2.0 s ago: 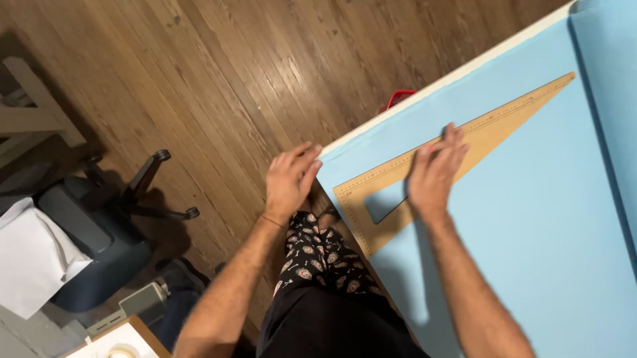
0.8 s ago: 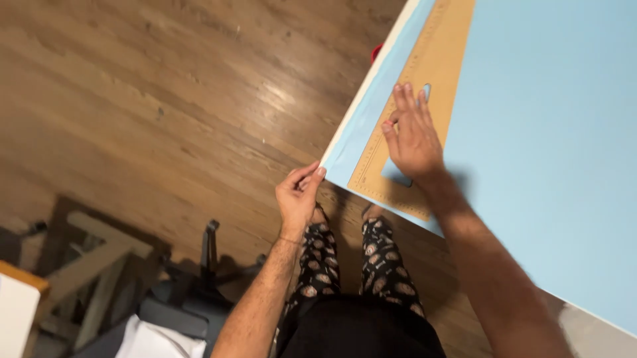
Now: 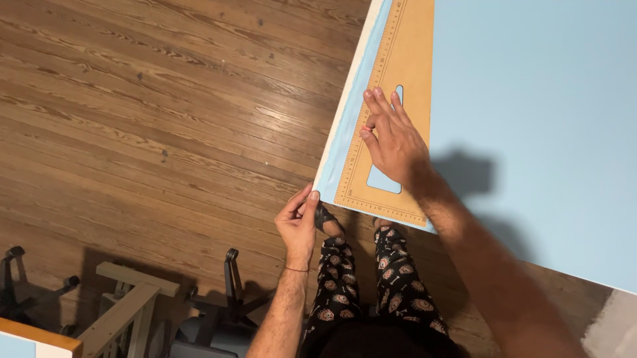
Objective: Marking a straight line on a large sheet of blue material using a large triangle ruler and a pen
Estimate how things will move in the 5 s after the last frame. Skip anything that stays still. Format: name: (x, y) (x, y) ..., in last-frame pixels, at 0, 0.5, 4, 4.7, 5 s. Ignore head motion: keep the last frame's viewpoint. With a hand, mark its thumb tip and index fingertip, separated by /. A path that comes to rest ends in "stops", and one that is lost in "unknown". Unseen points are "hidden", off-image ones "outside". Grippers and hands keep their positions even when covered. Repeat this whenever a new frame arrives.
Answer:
large wooden triangle ruler: (400, 86) (403, 86) outside outside outside
small red marking chalk: (367, 129) (374, 129) outside outside outside
left hand: (315, 194)/(308, 186) (316, 192)/(309, 184) outside outside outside
right hand: (357, 132)/(369, 130) (364, 130)/(375, 130) outside outside outside

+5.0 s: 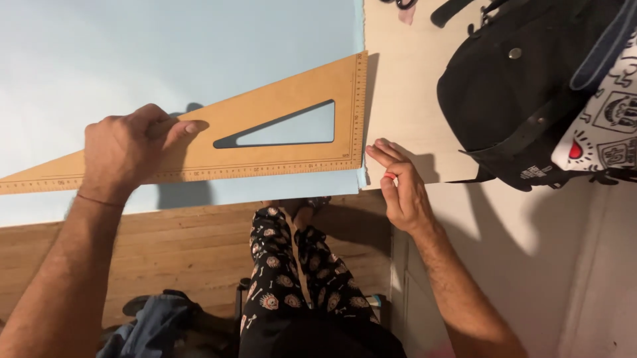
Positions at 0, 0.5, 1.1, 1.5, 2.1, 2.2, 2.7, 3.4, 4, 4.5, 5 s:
large wooden triangle ruler: (219, 142) (208, 146) (217, 148) (222, 162) (223, 162) (223, 162) (225, 163) (224, 164) (230, 167) (240, 164) (239, 164)
small red marking chalk: (389, 176) (396, 167) (377, 170) (378, 178) (380, 181) (381, 181) (380, 181) (381, 181) hidden hidden hidden
left hand: (196, 130)/(161, 133) (186, 126)/(153, 128) (199, 137)/(159, 125) (211, 160)/(159, 128) (214, 159)/(157, 128) (215, 159)/(157, 129) (216, 160)/(161, 128) (213, 160)/(164, 128) (221, 162)/(176, 136) (266, 181)/(210, 129) (266, 187)/(216, 134)
right hand: (386, 179)/(382, 175) (393, 169)/(387, 170) (373, 175)/(370, 174) (375, 180)/(372, 176) (377, 185)/(376, 183) (377, 184)/(377, 183) (376, 184)/(375, 183) (376, 184)/(375, 184) (377, 183)/(370, 170) (413, 161)/(410, 150) (413, 163)/(411, 160)

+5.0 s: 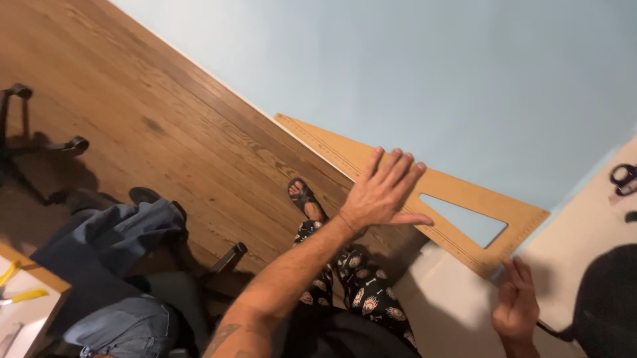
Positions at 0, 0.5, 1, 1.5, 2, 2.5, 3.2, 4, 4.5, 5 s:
large wooden triangle ruler: (420, 196) (402, 186) (327, 192) (382, 219) (407, 246) (407, 253) (379, 238) (375, 244) (379, 247) (380, 248)
small red marking chalk: hidden (517, 229) (533, 274) (553, 330) (495, 298) (507, 294) (482, 285) (476, 287) (480, 290) (482, 291)
left hand: (429, 228)/(421, 164) (354, 195)/(318, 189) (344, 258)/(340, 263) (337, 197)/(298, 179) (367, 209)/(370, 166) (320, 207)/(297, 203) (275, 177)/(264, 194) (274, 185)/(257, 206) (281, 189)/(260, 211) (281, 189)/(263, 211)
right hand: (512, 286)/(508, 281) (511, 228)/(510, 207) (451, 274)/(443, 271) (553, 328)/(548, 320) (491, 293)/(492, 297) (506, 292)/(503, 294) (477, 282)/(481, 281) (471, 286)/(474, 285) (475, 289)/(479, 287) (477, 289)/(481, 288)

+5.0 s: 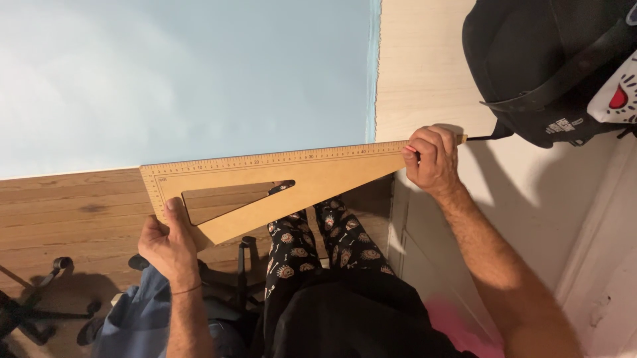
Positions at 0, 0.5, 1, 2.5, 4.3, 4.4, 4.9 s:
large wooden triangle ruler: (292, 183) (293, 184) (288, 177) (293, 177) (309, 66) (315, 57) (315, 66)
small red marking chalk: (411, 148) (414, 149) (414, 145) (419, 140) (353, 181) (349, 179) (350, 186)
right hand: (403, 150)/(411, 145) (406, 151)/(413, 145) (407, 149)/(415, 143) (412, 142)/(420, 137) (352, 184)/(341, 186) (346, 185)/(337, 188) (351, 191)/(339, 193)

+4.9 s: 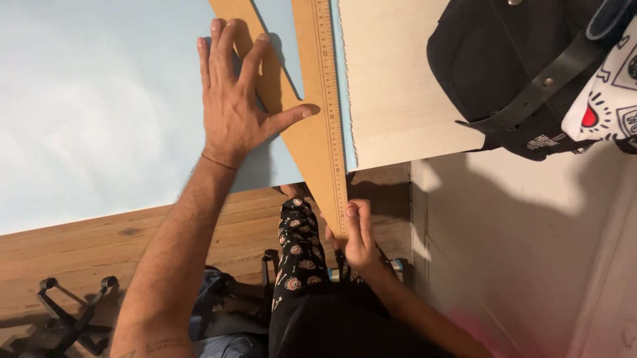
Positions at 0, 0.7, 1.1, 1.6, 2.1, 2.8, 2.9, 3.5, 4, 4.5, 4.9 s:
large wooden triangle ruler: (301, 96) (300, 99) (300, 99) (298, 100) (298, 100) (308, 110) stops
small red marking chalk: (351, 205) (353, 208) (354, 207) (352, 208) (353, 209) outside outside outside outside outside outside
left hand: (315, 114)/(265, 38) (314, 114)/(268, 45) (316, 108)/(267, 45) (313, 108)/(268, 47) (315, 107)/(268, 50) (322, 123)/(277, 61) (327, 122)/(282, 62) (331, 119)/(286, 59) (330, 118)/(290, 46) stops
right hand: (351, 210)/(342, 212) (350, 215)/(344, 214) (352, 213)/(344, 215) (349, 212)/(343, 216) (348, 213)/(344, 216) (375, 0)/outside outside outside outside outside outside

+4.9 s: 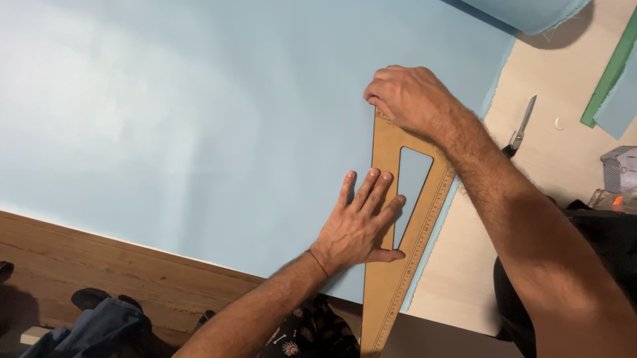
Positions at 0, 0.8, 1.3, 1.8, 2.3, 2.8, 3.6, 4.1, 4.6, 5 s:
small red marking chalk: (369, 99) (365, 98) (370, 100) (363, 98) (363, 98) (495, 137) (450, 135) (452, 134) (451, 133) (456, 137)
left hand: (406, 257)/(403, 198) (403, 258)/(399, 198) (404, 260)/(400, 199) (403, 260)/(399, 199) (402, 260)/(397, 198) (405, 256)/(401, 195) (393, 256)/(390, 194) stops
right hand: (372, 101)/(375, 102) (368, 97)/(367, 99) (371, 97)/(371, 102) (367, 96)/(367, 101) (367, 98)/(366, 103) (492, 135)/(497, 128) (450, 137)/(453, 131) (462, 140)/(456, 133) (464, 144)/(454, 132) (464, 145)/(458, 134)

